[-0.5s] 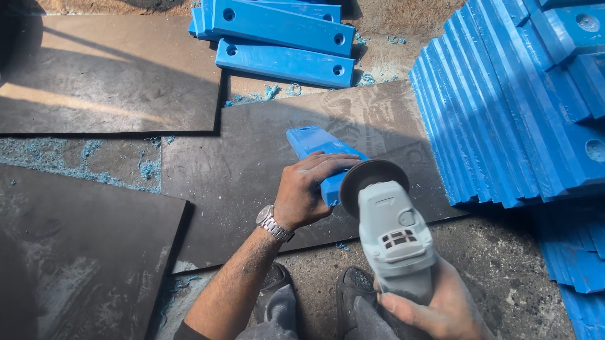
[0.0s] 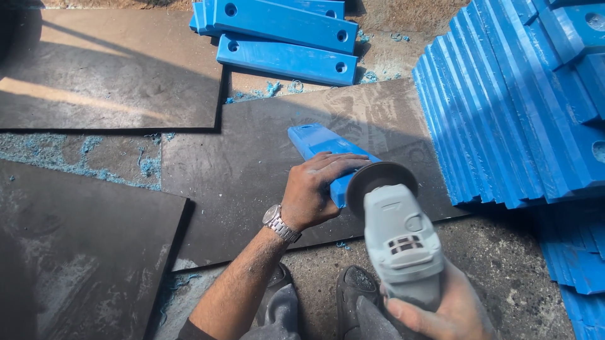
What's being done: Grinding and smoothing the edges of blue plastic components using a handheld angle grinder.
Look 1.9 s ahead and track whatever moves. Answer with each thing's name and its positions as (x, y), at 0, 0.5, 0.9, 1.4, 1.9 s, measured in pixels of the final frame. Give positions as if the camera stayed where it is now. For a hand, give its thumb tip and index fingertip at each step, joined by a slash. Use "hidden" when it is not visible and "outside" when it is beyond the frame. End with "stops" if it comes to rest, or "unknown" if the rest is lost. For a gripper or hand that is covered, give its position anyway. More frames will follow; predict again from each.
grey angle grinder: (399, 241) (404, 243) (475, 243) (442, 264) (493, 289)
blue plastic bar with two holes: (336, 156) (338, 154) (346, 161) (354, 171) (342, 188)
left hand: (357, 192)/(365, 163) (361, 191)/(368, 161) (354, 191)/(365, 163) (373, 213)/(391, 180) (337, 198)/(342, 172)
right hand: (397, 302)/(399, 253) (403, 307)/(399, 264) (465, 308)/(447, 265) (461, 327)/(439, 282) (491, 325)/(479, 295)

